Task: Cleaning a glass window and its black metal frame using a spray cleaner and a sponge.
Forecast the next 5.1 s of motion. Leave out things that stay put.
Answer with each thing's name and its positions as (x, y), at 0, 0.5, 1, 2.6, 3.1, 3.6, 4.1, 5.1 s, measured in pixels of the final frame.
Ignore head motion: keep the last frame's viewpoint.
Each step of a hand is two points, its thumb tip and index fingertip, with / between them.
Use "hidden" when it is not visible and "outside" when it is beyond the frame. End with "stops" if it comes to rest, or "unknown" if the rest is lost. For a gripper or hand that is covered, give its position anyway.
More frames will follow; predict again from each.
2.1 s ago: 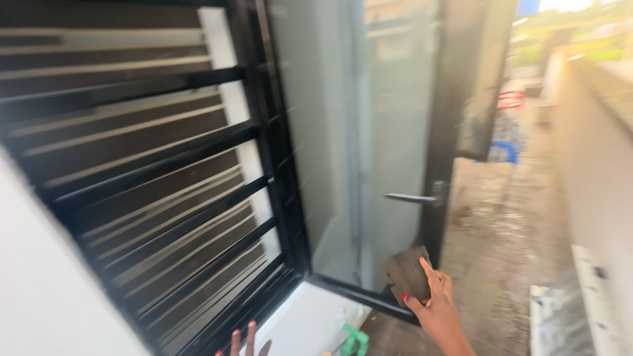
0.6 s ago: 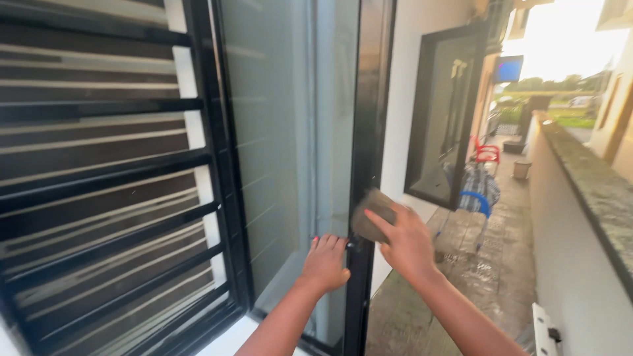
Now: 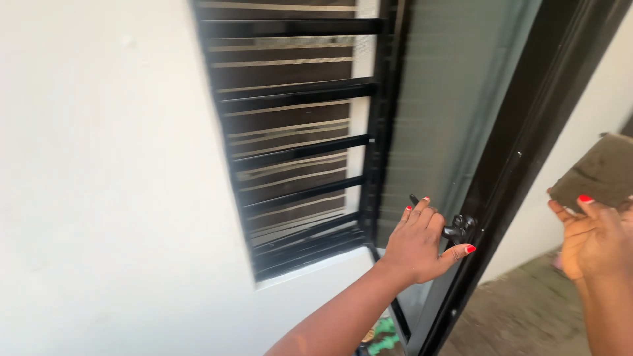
dark brown sponge: (597, 176) (415, 210) (456, 237) hidden hidden (394, 184) (400, 208) (297, 345)
black-framed glass window sash: (465, 148) (357, 164) (348, 153) (275, 65) (270, 33) (275, 54) (285, 103) (293, 157)
left hand: (468, 251)/(436, 224) (330, 236)/(321, 218) (347, 261)/(370, 221) (207, 160)/(186, 125) (203, 153)/(185, 119) (230, 165)/(197, 130) (253, 187)/(226, 158) (293, 325)/(296, 332)
right hand: (586, 212)/(607, 185) (411, 239)/(444, 198) (442, 256)/(485, 235) unknown

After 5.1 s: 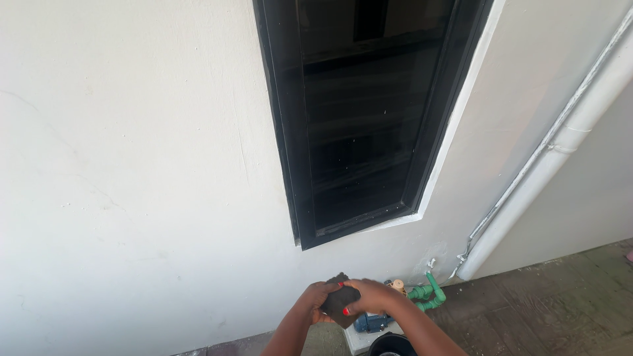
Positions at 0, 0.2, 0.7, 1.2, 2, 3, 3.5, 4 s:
dark brown sponge: (341, 302) (332, 300) (320, 296) (312, 290) (339, 287) (359, 274) (347, 274) (337, 274)
black-framed glass window sash: (364, 104) (364, 104) (369, 107) (378, 101) (538, 175) outside (575, 121) (457, 110)
left hand: (339, 283)/(340, 289) (334, 288)/(325, 277) (325, 292)/(316, 269) (315, 292)/(305, 269) (345, 287)/(342, 263) (364, 273)/(356, 249) unknown
right hand: (348, 313)/(346, 282) (333, 277)/(334, 252) (300, 172)/(327, 154) (303, 180)/(332, 159) (484, 300)/(492, 267) outside unknown

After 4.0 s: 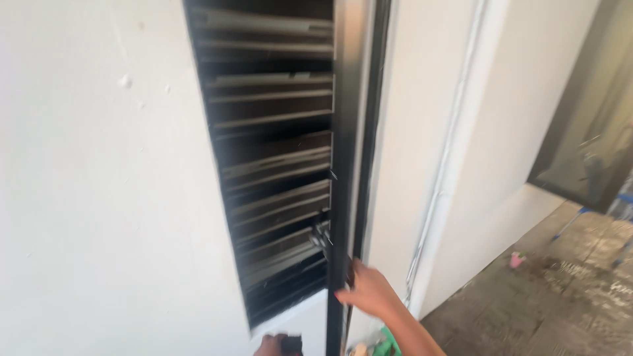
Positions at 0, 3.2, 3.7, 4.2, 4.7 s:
dark brown sponge: (289, 346) outside outside outside (464, 278)
left hand: (296, 355)/(285, 333) outside outside outside/(622, 352) (483, 286)/(476, 281)

